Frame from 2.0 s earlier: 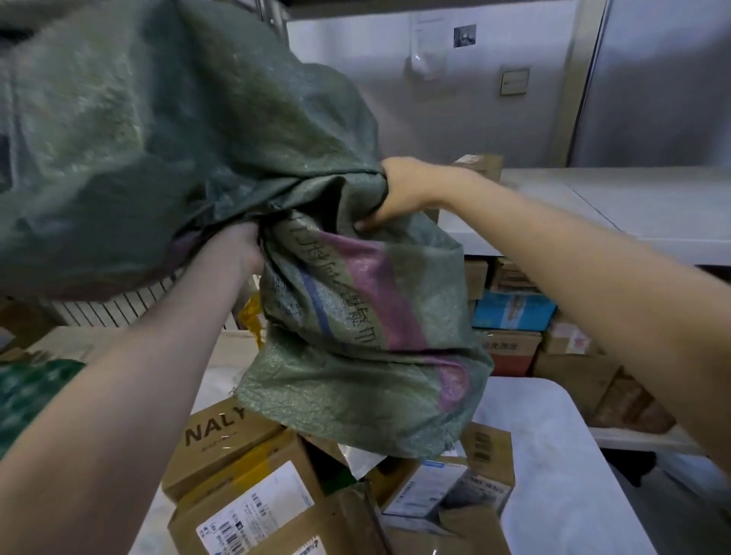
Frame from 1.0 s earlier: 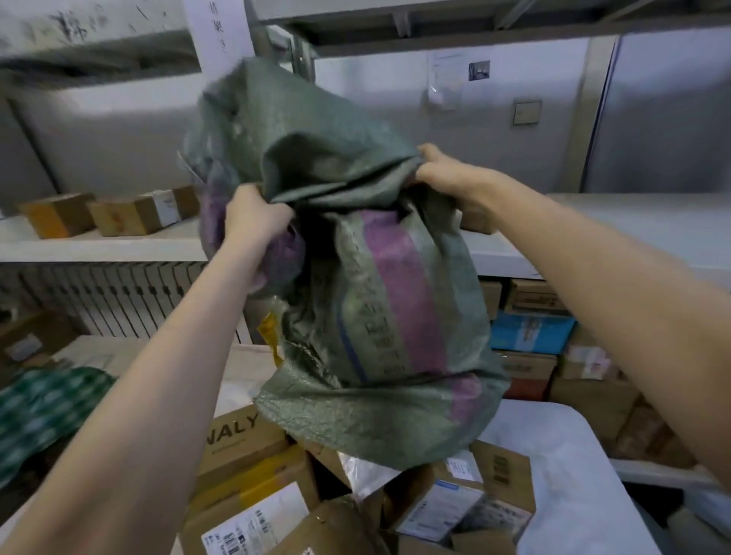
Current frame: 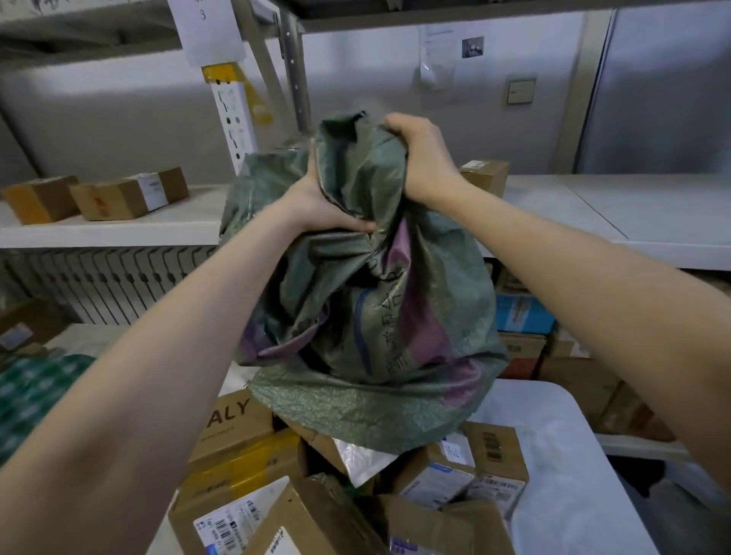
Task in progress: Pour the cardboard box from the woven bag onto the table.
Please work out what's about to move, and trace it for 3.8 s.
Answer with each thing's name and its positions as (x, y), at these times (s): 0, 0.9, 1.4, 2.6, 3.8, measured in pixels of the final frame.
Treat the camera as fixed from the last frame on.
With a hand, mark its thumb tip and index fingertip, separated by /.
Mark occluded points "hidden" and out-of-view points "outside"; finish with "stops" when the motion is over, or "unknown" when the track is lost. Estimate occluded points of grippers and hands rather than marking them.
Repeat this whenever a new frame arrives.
green woven bag: (365, 292) (359, 264) (341, 236) (348, 213) (345, 239)
left hand: (387, 225)/(338, 164) (310, 164)/(298, 151) (277, 155)/(250, 145) (262, 94)/(226, 79) (323, 150)/(322, 135)
right hand: (372, 153)/(384, 155) (449, 210)/(444, 213) (448, 163)/(440, 164) (419, 157)/(415, 155) (421, 223)/(421, 210)

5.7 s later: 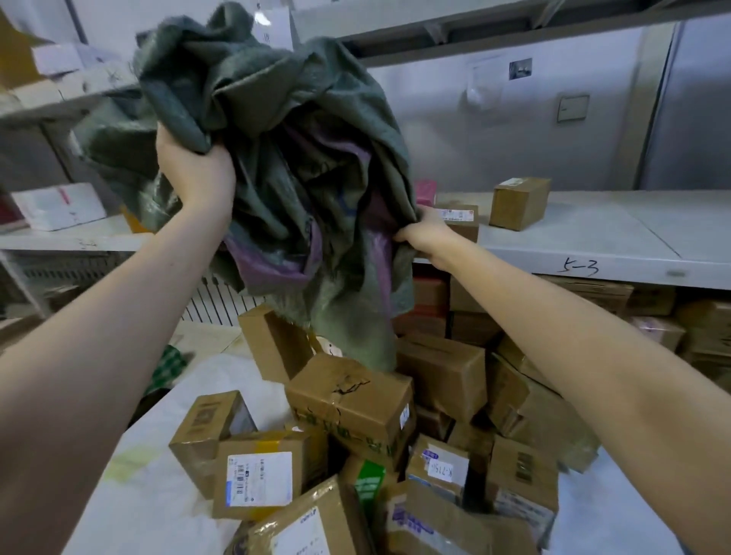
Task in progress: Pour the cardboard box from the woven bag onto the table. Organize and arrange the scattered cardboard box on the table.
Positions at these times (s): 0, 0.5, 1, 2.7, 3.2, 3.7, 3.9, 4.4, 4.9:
green woven bag: (280, 177) (285, 163) (282, 168) (131, 193) (126, 288) (179, 341) (186, 371) (188, 394) (206, 396)
left hand: (211, 129)/(189, 107) (205, 128)/(170, 106) (198, 130)/(208, 123) unknown
right hand: (396, 242)/(394, 218) (413, 203)/(404, 181) (323, 242)/(360, 165) (174, 251)/(244, 237) (136, 301)/(176, 291) (167, 339)/(190, 341) (182, 365)/(192, 366) (199, 385)/(218, 385) (255, 345)/(285, 310)

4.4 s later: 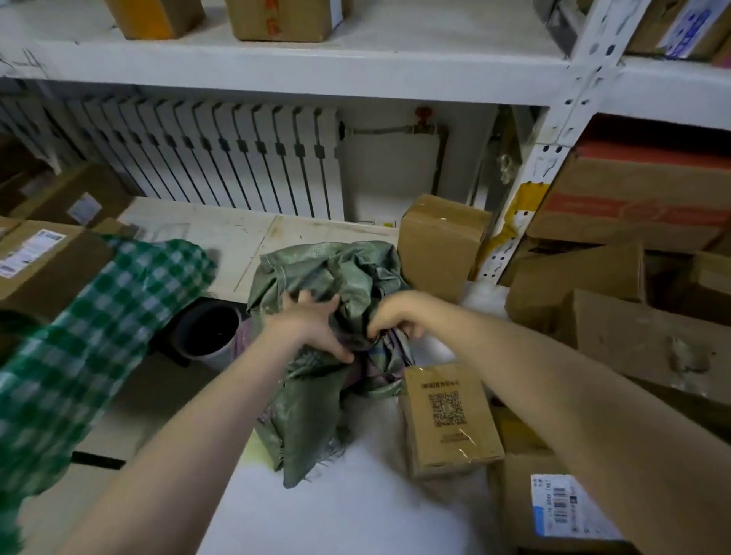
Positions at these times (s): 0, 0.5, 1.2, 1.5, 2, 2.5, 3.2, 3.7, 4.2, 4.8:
green woven bag: (320, 338) (319, 332) (332, 313) (334, 314) (327, 314) (331, 312) (295, 283) stops
plain brown cardboard box: (441, 246) (431, 257) (486, 252) (499, 254) (467, 315) (496, 312) (496, 296) stops
left hand: (357, 356)/(337, 293) (338, 368)/(343, 324) (354, 363)/(354, 309) (376, 351)/(361, 294) (361, 344)/(357, 290) (375, 339)/(352, 316) (505, 307)/(483, 272) outside outside outside
right hand: (364, 337)/(381, 331) (433, 271)/(462, 210) (502, 265)/(520, 186) (523, 286)/(542, 173) (520, 329)/(468, 253) (476, 334)/(467, 259) (603, 291)/(577, 274) outside outside outside

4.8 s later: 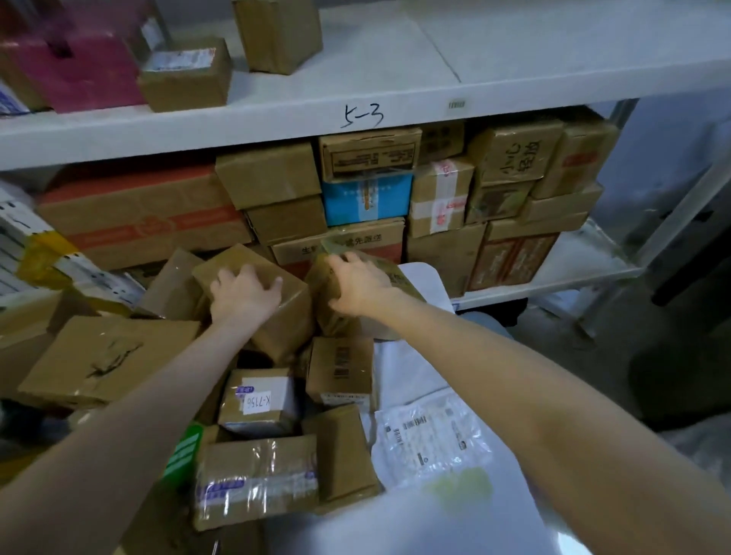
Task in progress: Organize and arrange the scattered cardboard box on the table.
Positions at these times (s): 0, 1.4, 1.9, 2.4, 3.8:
brown box with white shipping label: (260, 300) (255, 304) (284, 293) (289, 294) (296, 281)
olive-brown taped box with label: (365, 295) (361, 300) (394, 292) (381, 318) (404, 280)
left hand: (279, 273)/(253, 271) (293, 291)/(230, 275) (285, 286)/(251, 272) (292, 283)/(261, 270) (278, 274)/(284, 272)
right hand: (329, 302)/(326, 255) (363, 311)/(337, 236) (406, 267)/(407, 271) (366, 328)/(374, 260) (418, 251)/(409, 266)

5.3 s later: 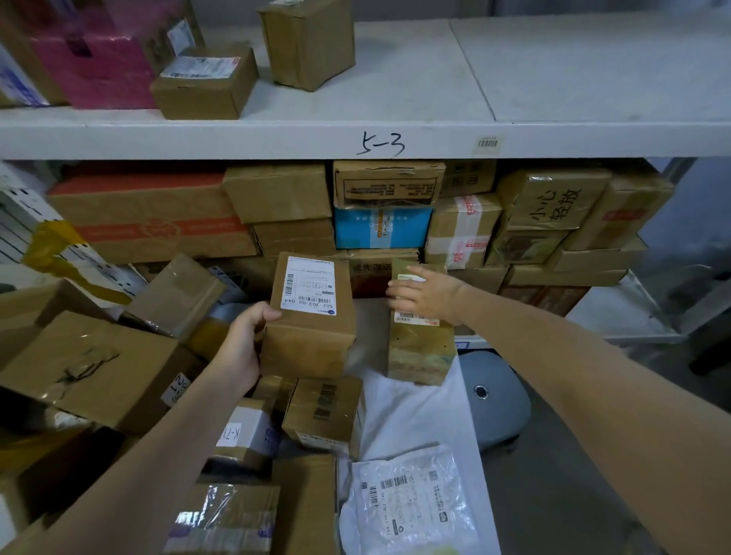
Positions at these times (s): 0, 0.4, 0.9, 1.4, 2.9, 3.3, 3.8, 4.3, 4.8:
brown box with white shipping label: (308, 315) (293, 288) (329, 308) (364, 299) (355, 312) (324, 319) (301, 267) (333, 300) (334, 314)
olive-brown taped box with label: (420, 324) (421, 299) (417, 313) (425, 312) (422, 309) (415, 317) stops
left hand: (279, 315)/(291, 309) (263, 289)/(272, 283) (301, 307)/(308, 304) (340, 312)/(334, 299) (382, 315)/(320, 299) (336, 333)/(321, 274) (276, 273)/(261, 194) (304, 450)/(322, 355) (290, 451)/(310, 370)
right hand: (441, 306)/(386, 294) (416, 320)/(434, 246) (392, 288)/(453, 272) (441, 288)/(456, 298) (393, 327)/(447, 285) (380, 307)/(353, 229) (296, 304)/(333, 227) (307, 333)/(370, 282) (320, 344)/(347, 309)

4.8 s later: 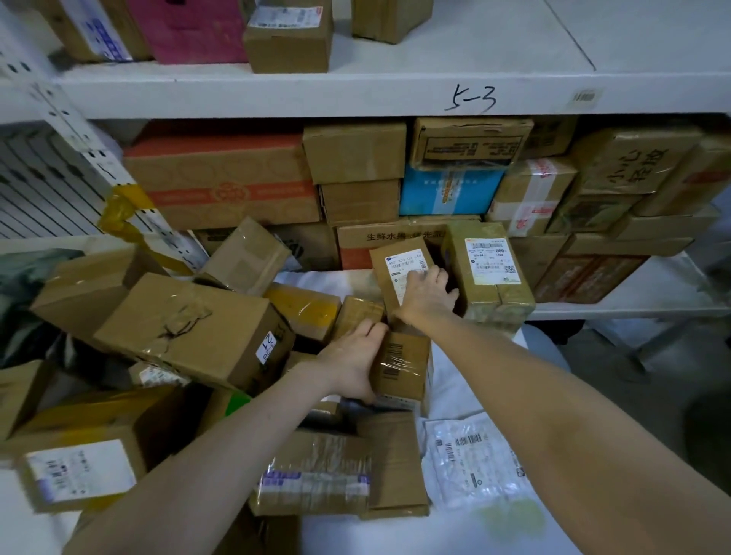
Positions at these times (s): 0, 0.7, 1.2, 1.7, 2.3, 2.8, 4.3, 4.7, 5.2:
small box with barcode and QR label: (396, 371) (362, 297) (432, 361) (499, 376) (489, 370) stops
white plastic mailer: (474, 460) (474, 460) (474, 460) (474, 460) (474, 460) (468, 494) (386, 368) (396, 340) (404, 289)
left hand: (381, 405)/(391, 331) (336, 281)/(335, 287) (421, 373)/(405, 364) (443, 366)/(428, 350) (427, 338)/(419, 310) (403, 382)/(403, 365) (389, 328)/(380, 286) (395, 296)/(390, 297) (395, 258)/(395, 252)
right hand: (392, 308)/(415, 275) (386, 331)/(373, 297) (445, 375)/(438, 371) (505, 392)/(495, 382) (470, 400)/(453, 393) (455, 469)/(443, 446) (408, 335)/(400, 316) (416, 287)/(421, 299) (422, 243)/(422, 246)

